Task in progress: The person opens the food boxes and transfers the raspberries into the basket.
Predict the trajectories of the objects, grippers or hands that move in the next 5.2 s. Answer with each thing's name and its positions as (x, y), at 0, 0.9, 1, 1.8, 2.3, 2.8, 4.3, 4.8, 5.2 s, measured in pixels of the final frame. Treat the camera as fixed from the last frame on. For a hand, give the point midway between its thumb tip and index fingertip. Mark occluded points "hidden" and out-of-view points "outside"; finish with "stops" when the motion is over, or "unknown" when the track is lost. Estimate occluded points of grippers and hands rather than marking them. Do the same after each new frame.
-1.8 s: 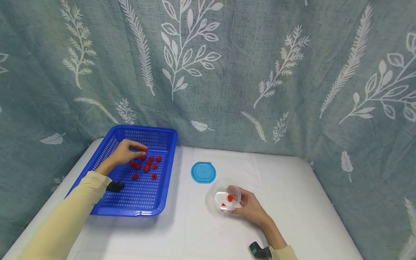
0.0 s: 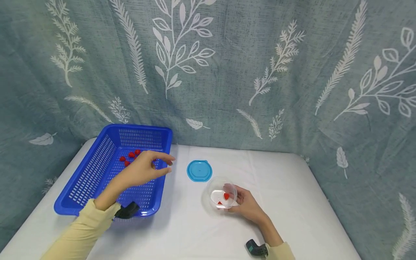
red raspberry: (220, 204) hidden hidden hidden hidden hidden (188, 190) (136, 158) (124, 154)
left hand: (179, 164) (227, 189) (227, 189) (228, 199) (229, 201) (229, 201) (195, 189) (146, 159) (134, 155)

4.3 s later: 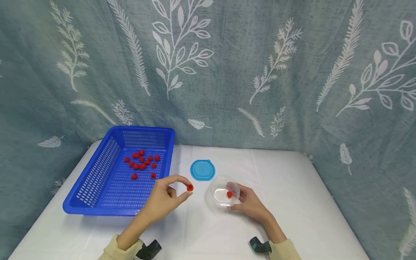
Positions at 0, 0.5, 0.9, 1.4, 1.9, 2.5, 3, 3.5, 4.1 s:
red raspberry: (190, 188) (140, 158) (128, 155) (130, 166) stops
left hand: (197, 187) (149, 159) (137, 155) (138, 167) (137, 169) (142, 159) (180, 165) (211, 183) (228, 190)

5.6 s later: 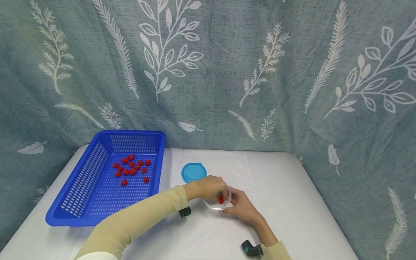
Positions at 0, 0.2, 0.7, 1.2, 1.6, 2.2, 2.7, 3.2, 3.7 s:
red raspberry: (221, 200) (221, 202) (221, 202) (221, 199) (220, 195) (188, 168) (151, 167) (136, 179) (137, 180)
left hand: (226, 198) (226, 200) (226, 199) (226, 197) (224, 194) (193, 169) (157, 167) (144, 177) (144, 178)

